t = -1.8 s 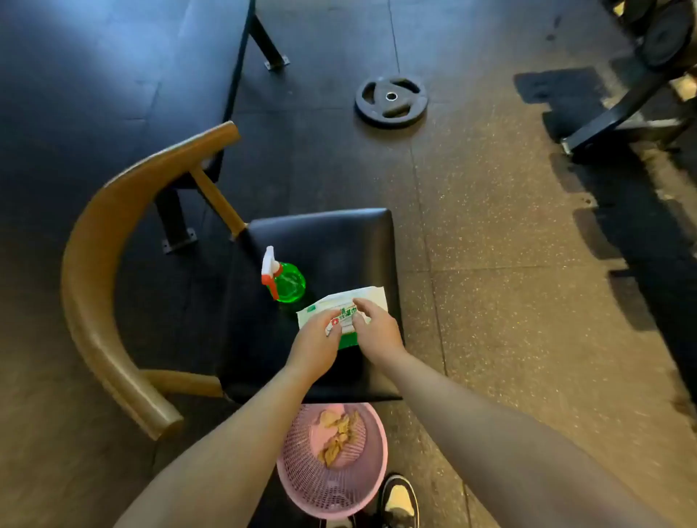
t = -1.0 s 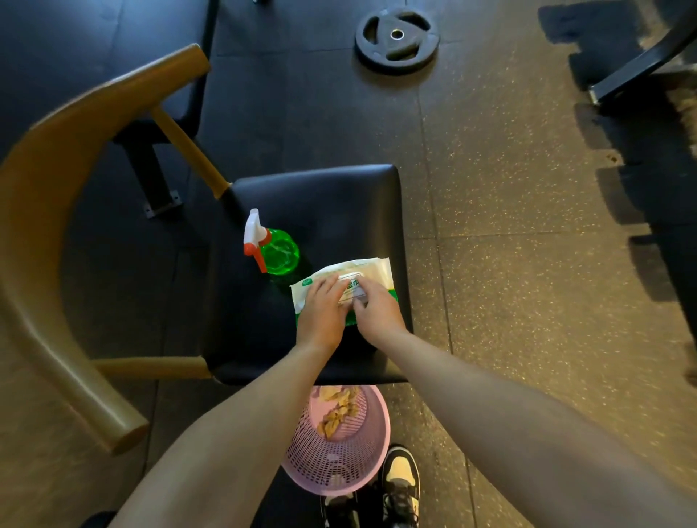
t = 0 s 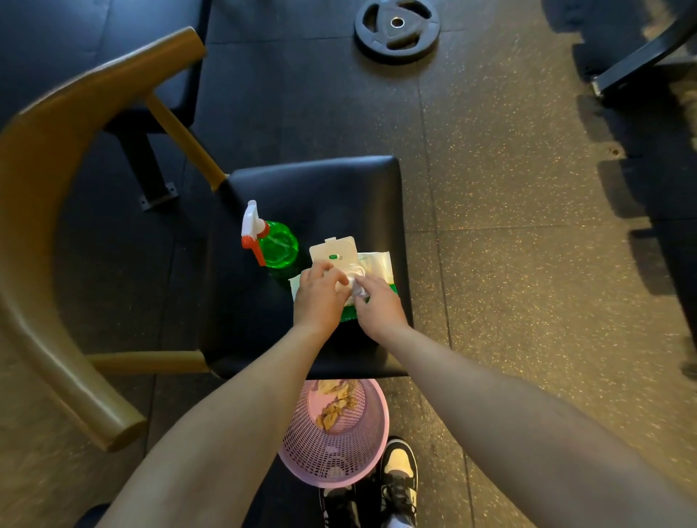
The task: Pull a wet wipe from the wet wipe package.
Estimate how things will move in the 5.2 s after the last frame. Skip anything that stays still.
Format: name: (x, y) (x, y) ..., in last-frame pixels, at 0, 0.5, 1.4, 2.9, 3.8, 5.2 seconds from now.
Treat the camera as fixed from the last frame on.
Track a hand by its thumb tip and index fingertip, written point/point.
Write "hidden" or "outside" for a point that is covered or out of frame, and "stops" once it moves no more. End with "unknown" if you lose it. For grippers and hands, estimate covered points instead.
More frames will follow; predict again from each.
left hand: (348, 286)/(345, 282) (334, 283)/(332, 280) (338, 286)/(335, 273) (323, 274)/(325, 273) (320, 269)/(329, 280) (334, 281)/(349, 274)
right hand: (357, 291)/(356, 273) (350, 299)/(351, 274) (347, 303)/(350, 276) (346, 298)/(353, 275) (342, 311)/(353, 279) (351, 287)/(348, 287)

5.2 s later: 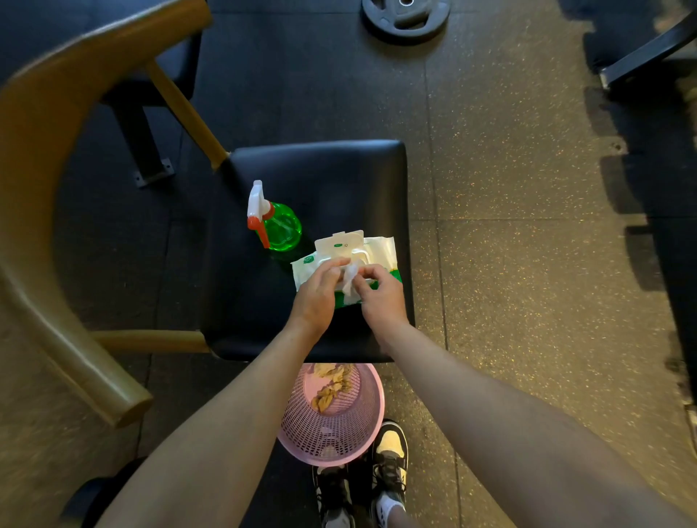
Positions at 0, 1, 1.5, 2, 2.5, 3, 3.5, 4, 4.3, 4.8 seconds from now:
white wet wipe: (350, 280) (354, 292) (356, 294) (357, 297) (351, 334) (346, 323) (339, 329) (341, 333) (342, 331) (347, 325)
left hand: (340, 266)/(354, 259) (336, 283)/(341, 267) (337, 280)/(342, 267) (338, 273)/(343, 263) (324, 276)/(335, 268) (328, 279)/(327, 267) (324, 280)/(329, 264) (322, 280)/(323, 263) (320, 279)/(321, 261) (334, 288)/(338, 269)
right hand: (355, 272)/(352, 273) (361, 284)/(360, 271) (361, 282)/(365, 268) (367, 279)/(362, 280) (343, 292)/(344, 272) (344, 289)/(340, 272) (336, 297)/(341, 265) (326, 298)/(348, 260) (334, 300)/(338, 269) (346, 292)/(347, 270)

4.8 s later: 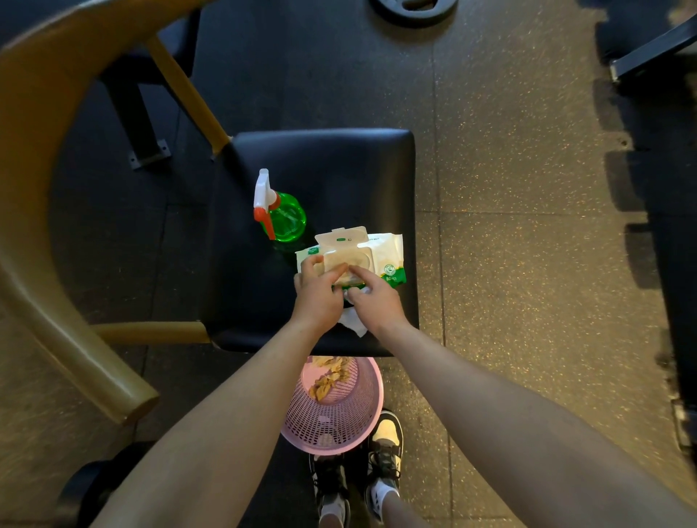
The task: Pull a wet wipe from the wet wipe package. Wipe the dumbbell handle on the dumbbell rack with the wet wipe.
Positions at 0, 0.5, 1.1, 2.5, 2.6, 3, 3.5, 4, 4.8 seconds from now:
white wet wipe: (352, 319) (360, 293) (362, 295) outside outside outside outside outside outside
left hand: (339, 281)/(343, 262) (338, 266)/(347, 252) (356, 286)/(358, 267) outside unknown
right hand: (352, 286)/(353, 264) (368, 272)/(367, 259) (371, 281)/(369, 265) unknown

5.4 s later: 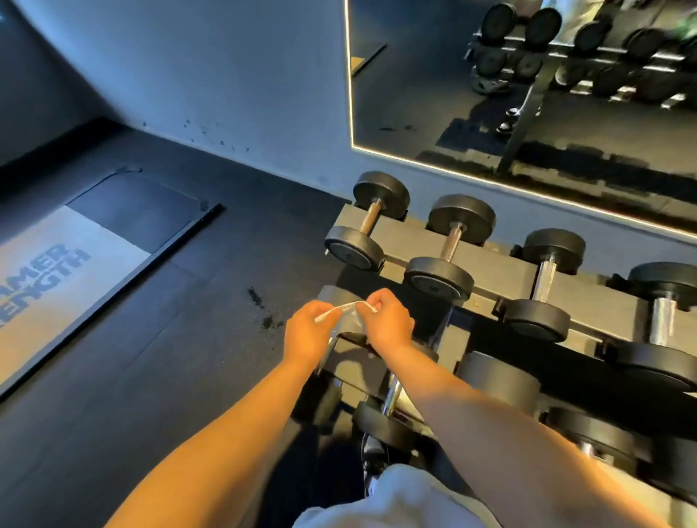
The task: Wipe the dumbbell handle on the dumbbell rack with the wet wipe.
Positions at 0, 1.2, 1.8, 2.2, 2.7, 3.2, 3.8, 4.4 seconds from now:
white wet wipe: (347, 318) (374, 206) (367, 218) (360, 206) (370, 200) stops
left hand: (335, 308)/(337, 313) (362, 210)/(366, 210) (358, 208)/(365, 207) (357, 211)/(362, 209) (371, 196)/(374, 202) stops
right hand: (362, 303)/(362, 306) (381, 209)/(382, 206) (370, 222)/(368, 223) (363, 205)/(361, 203) (371, 216)/(374, 209) stops

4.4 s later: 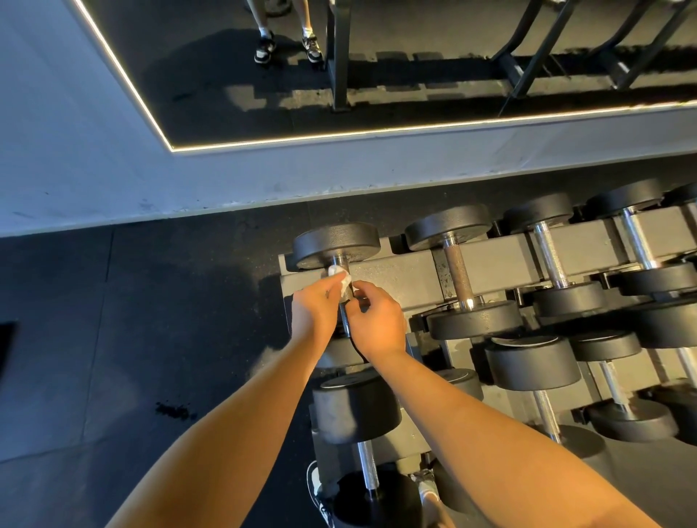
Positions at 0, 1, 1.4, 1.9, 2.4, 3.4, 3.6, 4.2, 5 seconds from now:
white wet wipe: (341, 279) (338, 322) (341, 293) (337, 268) (343, 273) (335, 270) (341, 288) (346, 293) (344, 273)
left hand: (343, 274)/(345, 278) (344, 315)/(353, 319) (345, 296)/(343, 286) (329, 295)/(340, 292) (327, 294)/(335, 285) (325, 294)/(327, 282) (324, 293)/(328, 282) (324, 292)/(333, 287) (326, 293)/(333, 290)
right hand: (352, 298)/(350, 287) (358, 297)/(358, 282) (353, 296)/(353, 287) (340, 276)/(336, 266) (351, 279)/(349, 263) (341, 271)/(343, 271) (349, 295)/(343, 290) (354, 297)/(344, 282) (348, 276)/(340, 269)

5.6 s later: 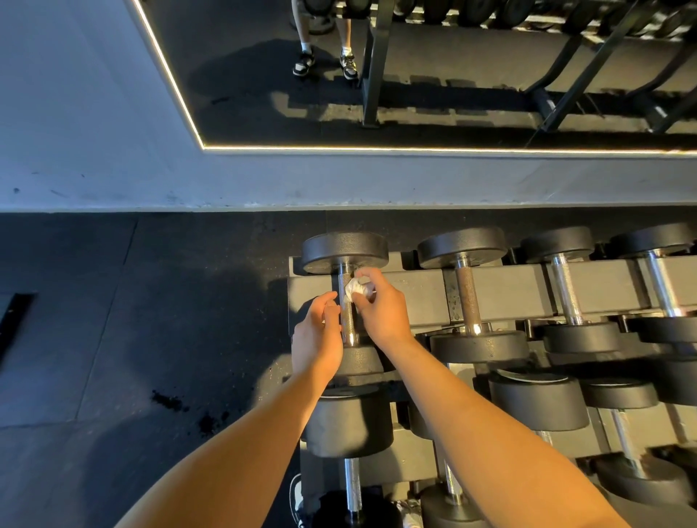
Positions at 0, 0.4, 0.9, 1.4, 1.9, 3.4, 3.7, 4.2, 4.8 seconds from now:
white wet wipe: (357, 288) (354, 307) (354, 302) (348, 305) (356, 318) (346, 288) (347, 277) (347, 278) (350, 293)
left hand: (329, 298)/(337, 292) (330, 299)/(341, 296) (330, 299)/(340, 295) (328, 301)/(335, 291) (326, 303)/(338, 294) (346, 286)/(346, 287) (347, 273)/(344, 277) (349, 273)/(346, 273) (350, 288)/(354, 295)
right hand: (357, 295)/(354, 274) (356, 306)/(350, 298) (355, 302)/(348, 295) (352, 306)/(343, 298) (363, 323)/(355, 315) (359, 304)/(351, 294) (363, 304)/(356, 292) stops

